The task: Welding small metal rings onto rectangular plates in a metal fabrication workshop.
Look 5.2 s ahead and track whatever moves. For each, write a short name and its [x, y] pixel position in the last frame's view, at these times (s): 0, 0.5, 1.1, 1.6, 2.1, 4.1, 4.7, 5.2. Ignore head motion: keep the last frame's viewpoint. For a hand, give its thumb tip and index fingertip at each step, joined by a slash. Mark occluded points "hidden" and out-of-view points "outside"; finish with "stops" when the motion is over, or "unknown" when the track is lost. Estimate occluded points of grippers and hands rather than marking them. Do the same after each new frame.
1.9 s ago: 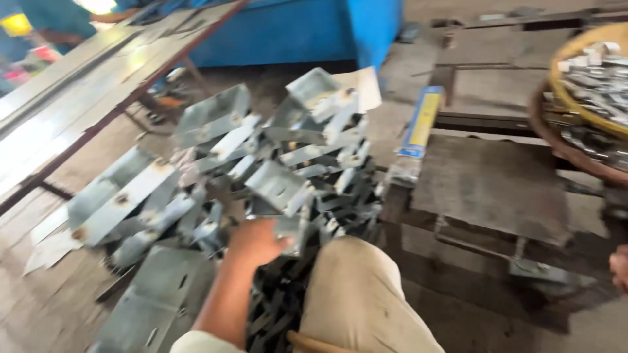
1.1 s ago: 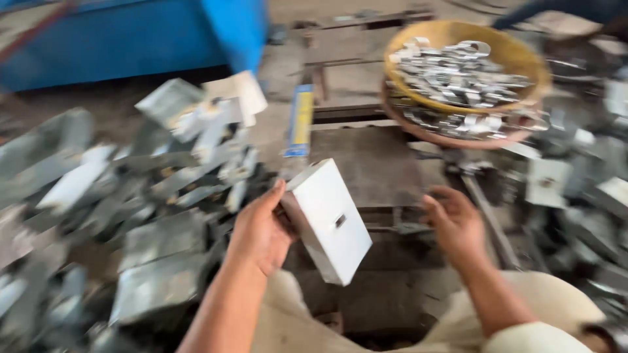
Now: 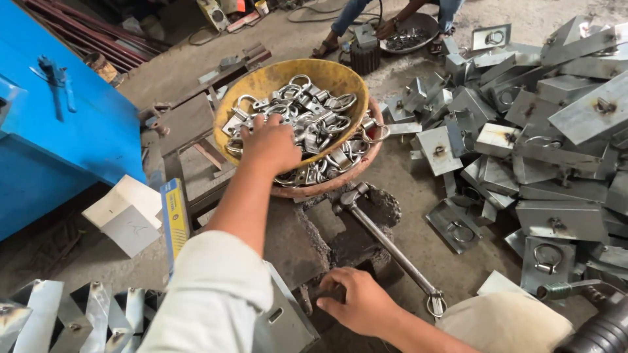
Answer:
slotted rectangular metal tray: [285, 314] [260, 333] [279, 330] [276, 325] [276, 316] [253, 266] [246, 269] [246, 268]
metal ring with bracket: [270, 127] [304, 298] [263, 306] [269, 298] [266, 295] [246, 255] [240, 259] [239, 259]
steel ball-peen hammer: [383, 240] [383, 240] [379, 233] [361, 234] hidden [381, 241] stops
welding electrode holder with cable: [601, 324] [601, 324] hidden hidden hidden [534, 231] [325, 279] [317, 281]
left hand: [291, 154]/[289, 140] [302, 293]/[303, 291] [254, 289]/[258, 288] [261, 278]/[264, 271] [257, 280]/[254, 269] [242, 255]/[238, 250] [234, 261]/[233, 256] [233, 261]/[232, 256]
right hand: [321, 306]/[327, 293] [334, 328]/[336, 310] [377, 270]/[388, 236] [377, 294]/[381, 258] [509, 281]/[505, 309] [556, 226]/[537, 217] [290, 324]/[318, 272] [286, 329]/[310, 274]

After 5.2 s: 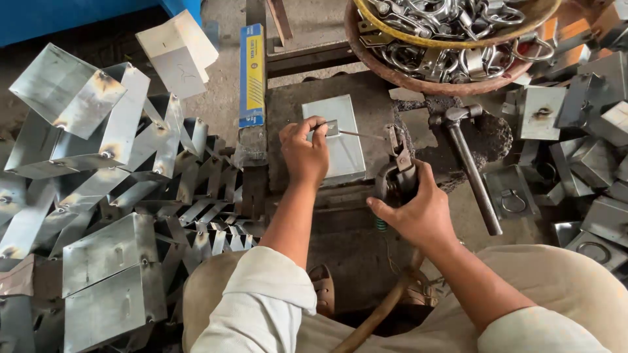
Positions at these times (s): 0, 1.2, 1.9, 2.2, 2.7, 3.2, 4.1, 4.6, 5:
slotted rectangular metal tray: [335, 138] [335, 136] [333, 144] [328, 149] [311, 148] [333, 145] [340, 146] stops
metal ring with bracket: [329, 128] hidden [328, 133] [326, 139] [308, 169] [315, 123] [337, 143] stops
welding electrode holder with cable: [402, 176] [403, 176] [420, 173] [431, 174] [459, 173] [458, 177] [417, 179] [416, 174] [415, 172]
left hand: [323, 127]/[323, 122] [319, 128]/[322, 121] [318, 128]/[315, 122] [348, 173]/[295, 156] [266, 190]/[314, 183] [303, 171]/[288, 147] [309, 198]/[271, 134] [325, 219]/[317, 206] [367, 274]/[361, 257]
right hand: [371, 202]/[409, 164] [373, 198]/[410, 165] [384, 193]/[423, 165] [395, 190]/[432, 164] [424, 184]/[456, 169] [426, 183]/[468, 159] [390, 201]/[422, 164] [394, 194]/[417, 163] [395, 194]/[416, 163]

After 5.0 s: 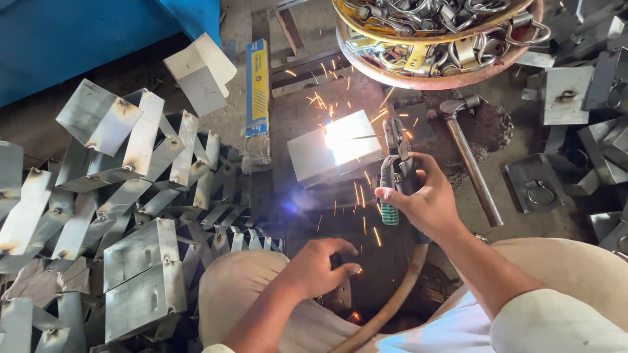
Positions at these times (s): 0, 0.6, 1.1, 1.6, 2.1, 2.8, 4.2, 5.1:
slotted rectangular metal tray: [335, 147] [335, 147] [335, 147] [335, 147] [335, 147] [335, 147] [345, 146] outside
metal ring with bracket: [328, 146] [328, 146] [328, 146] [328, 146] hidden hidden [334, 142] outside
welding electrode holder with cable: [400, 170] [399, 174] [401, 165] [320, 206] [315, 203] [316, 202] outside outside
left hand: [357, 271]/[354, 255] [352, 268]/[349, 251] [351, 274]/[350, 256] [353, 289]/[354, 266] [345, 286]/[350, 259] [345, 285]/[349, 259] [322, 187]/[296, 127] outside
right hand: [380, 192]/[403, 161] [375, 195]/[403, 160] [400, 189]/[409, 138] [328, 229]/[322, 193] [323, 226]/[318, 193] [326, 224]/[320, 192] unknown

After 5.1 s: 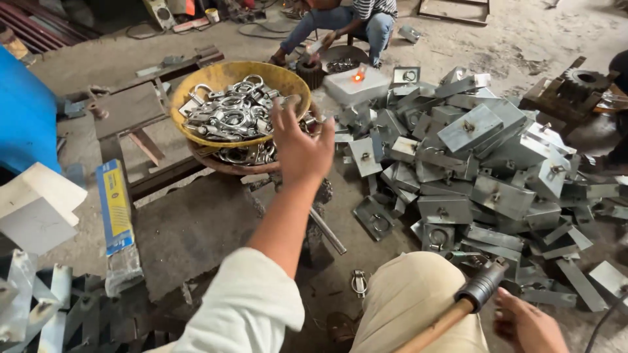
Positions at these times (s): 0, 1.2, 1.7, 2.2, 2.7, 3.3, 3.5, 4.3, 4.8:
steel ball-peen hammer: [319, 221] [319, 221] [319, 221] [319, 221] [319, 221] [319, 221] [319, 221] [302, 207] [301, 184]
slotted rectangular metal tray: hidden outside [144, 319] [227, 283] [248, 272] [236, 292] [236, 292] [234, 279] [233, 280]
metal ring with bracket: hidden hidden hidden hidden hidden [252, 212] [241, 257] [210, 260] [209, 256]
left hand: [331, 119]/[292, 94] outside [87, 322]/[108, 314] [220, 254]/[214, 247] [261, 127]/[239, 120] [220, 191]/[225, 197] [209, 231]/[217, 236] [200, 239]/[198, 237] [200, 236]/[197, 233]

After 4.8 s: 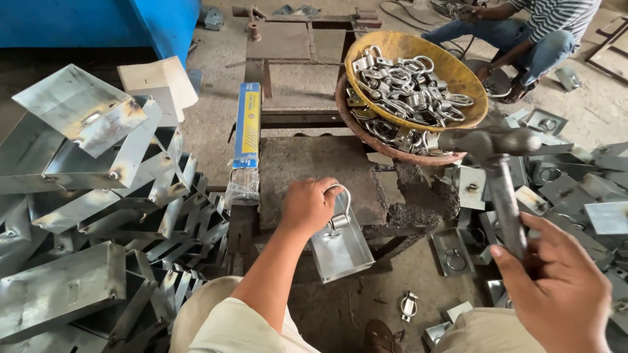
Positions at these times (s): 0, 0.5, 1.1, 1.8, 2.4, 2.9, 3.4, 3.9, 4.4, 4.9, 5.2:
steel ball-peen hammer: [503, 194] [472, 222] [441, 242] [434, 255] [419, 252] [449, 226] [489, 191] [362, 259] [442, 245] [473, 260] [463, 224]
slotted rectangular metal tray: [339, 241] [336, 236] [336, 246] [330, 236] [333, 236] [329, 236] [334, 231] [340, 230] [344, 223] [348, 236] [335, 198]
metal ring with bracket: [338, 209] [333, 209] [339, 221] [331, 215] [333, 211] [333, 211] [333, 210] [330, 206] [333, 208] [349, 221] [362, 199]
left hand: [341, 187]/[335, 183] [337, 186]/[332, 184] [343, 199]/[342, 198] [332, 196]/[330, 193] [337, 194]/[334, 191] [339, 196]/[335, 191] [332, 193]/[330, 187] [324, 197]/[317, 191] [325, 194]/[314, 187] [351, 206]/[353, 191] [333, 186]/[332, 180]
right hand: [497, 253]/[522, 219] [480, 276]/[496, 244] [455, 292]/[465, 259] [447, 305]/[456, 276] [437, 296]/[443, 266] [528, 289]/[529, 268] [446, 274]/[462, 245] [390, 307]/[387, 276] [434, 294]/[436, 284] [454, 271]/[461, 253] [461, 256]/[476, 223]

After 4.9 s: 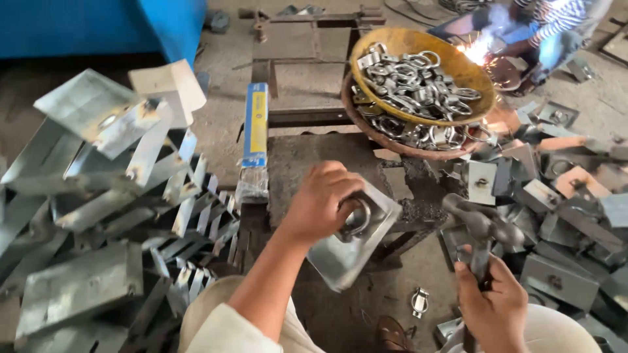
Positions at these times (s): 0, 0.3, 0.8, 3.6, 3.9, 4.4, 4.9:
steel ball-peen hammer: [479, 255] [463, 221] [407, 200] [443, 212] stops
welding electrode holder with cable: hidden hidden hidden [477, 211] [406, 202] [382, 207] [378, 205]
slotted rectangular metal tray: [353, 233] [344, 195] [346, 192] [319, 180] [323, 180] stops
metal ring with bracket: [353, 218] [365, 196] [365, 193] [316, 172] stops
left hand: [355, 203]/[356, 189] [337, 184]/[335, 178] [328, 176]/[330, 176] [310, 168]/[310, 166] stops
right hand: [460, 267]/[467, 249] [466, 251]/[481, 218] [415, 230]/[418, 203] [501, 191]/[479, 193] [384, 215]/[411, 193] [363, 223]/[384, 203] [358, 224]/[380, 203]

